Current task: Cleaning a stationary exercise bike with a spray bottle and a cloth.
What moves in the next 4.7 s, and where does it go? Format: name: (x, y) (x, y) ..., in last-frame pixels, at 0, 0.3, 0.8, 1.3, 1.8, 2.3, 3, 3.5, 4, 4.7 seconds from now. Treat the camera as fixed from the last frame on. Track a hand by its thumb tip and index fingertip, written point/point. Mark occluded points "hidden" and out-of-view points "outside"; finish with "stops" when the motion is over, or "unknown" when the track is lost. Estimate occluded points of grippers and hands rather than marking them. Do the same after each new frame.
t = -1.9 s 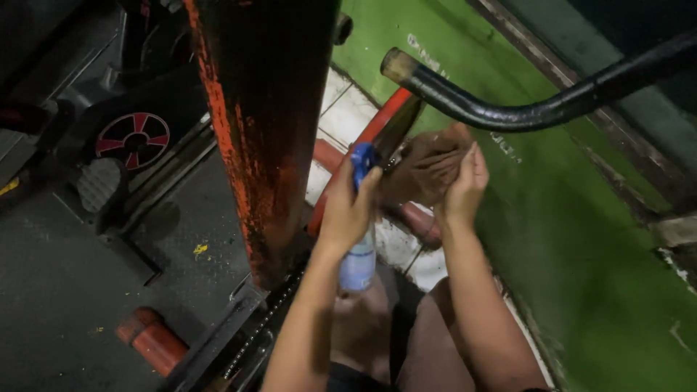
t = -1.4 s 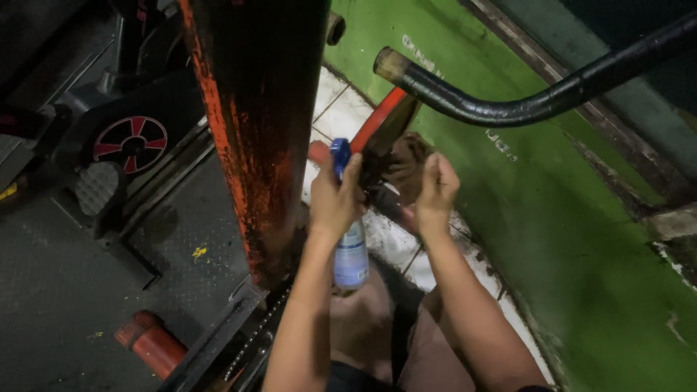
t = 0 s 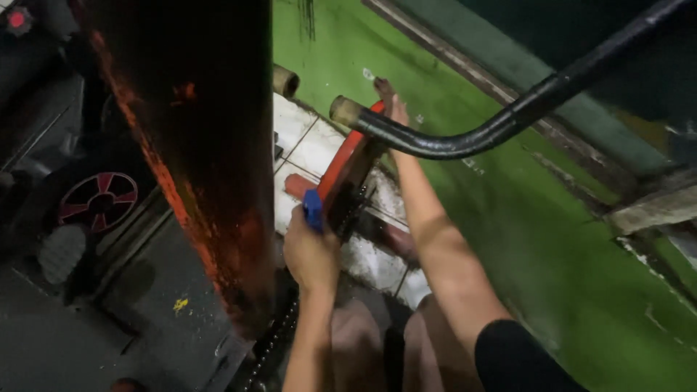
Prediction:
spray bottle with blue trigger head: (315, 223) (336, 201) (351, 312) (333, 310) (343, 320) (334, 302) (270, 345) (278, 341) (287, 338) (347, 275)
brown cleaning cloth: (384, 91) (344, 154) (389, 152) (355, 154) (358, 159) (339, 152) (335, 151) (366, 142) (348, 170) (394, 130)
left hand: (322, 220)/(312, 211) (340, 200)/(324, 187) (360, 307)/(322, 269) (343, 301)/(307, 272) (353, 305)/(321, 277) (340, 245)/(321, 237) (300, 314)/(290, 300) (305, 317)/(297, 295) (312, 314)/(303, 293) (358, 209)/(339, 199)
right hand: (385, 104)/(385, 89) (350, 168)/(362, 139) (361, 119)/(360, 123) (346, 154)/(353, 151) (315, 215)/(320, 202) (335, 144)/(338, 136) (300, 196)/(314, 183) (364, 120)/(371, 124) (302, 212)/(295, 191) (392, 91)/(387, 99)

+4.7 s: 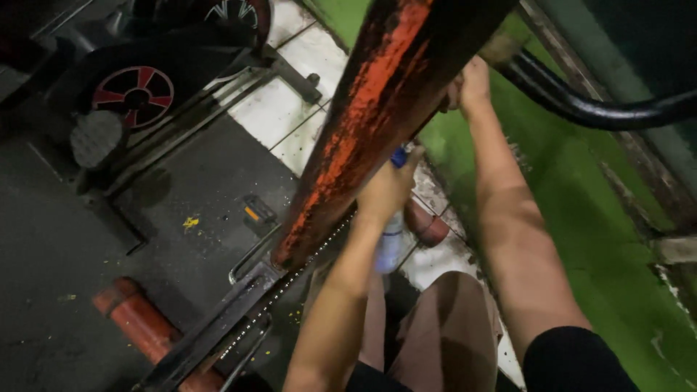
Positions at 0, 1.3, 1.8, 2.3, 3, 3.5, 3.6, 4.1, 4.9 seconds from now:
spray bottle with blue trigger head: (391, 218) (369, 263) (370, 264) (370, 262) (368, 259) (373, 260) (371, 260) (379, 265) (355, 261)
brown cleaning cloth: (450, 96) (417, 125) (429, 93) (430, 95) (425, 98) (429, 112) (443, 94) (397, 99) (425, 95)
left hand: (425, 154)/(404, 140) (395, 239)/(377, 217) (399, 242)/(382, 221) (399, 243)/(386, 223) (399, 240)/(388, 229) (402, 244)/(388, 235) (402, 246)/(388, 236) (410, 251)/(397, 237) (386, 244)/(378, 237)
right hand: (463, 53)/(454, 61) (356, 166)/(349, 156) (430, 74)/(434, 79) (380, 123)/(377, 109) (359, 136)/(364, 109) (349, 155)/(346, 127) (380, 119)/(376, 95) (402, 86)/(405, 87) (364, 135)/(370, 129)

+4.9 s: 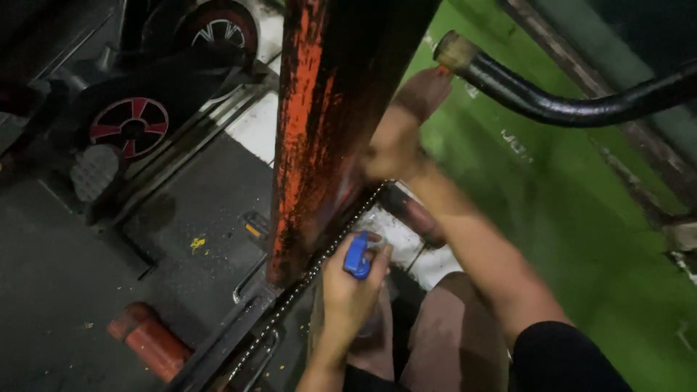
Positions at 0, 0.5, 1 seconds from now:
brown cleaning cloth: (420, 96) (403, 91) (400, 107)
right hand: (363, 142)/(368, 136) (412, 77)/(413, 79) (334, 169)/(337, 157)

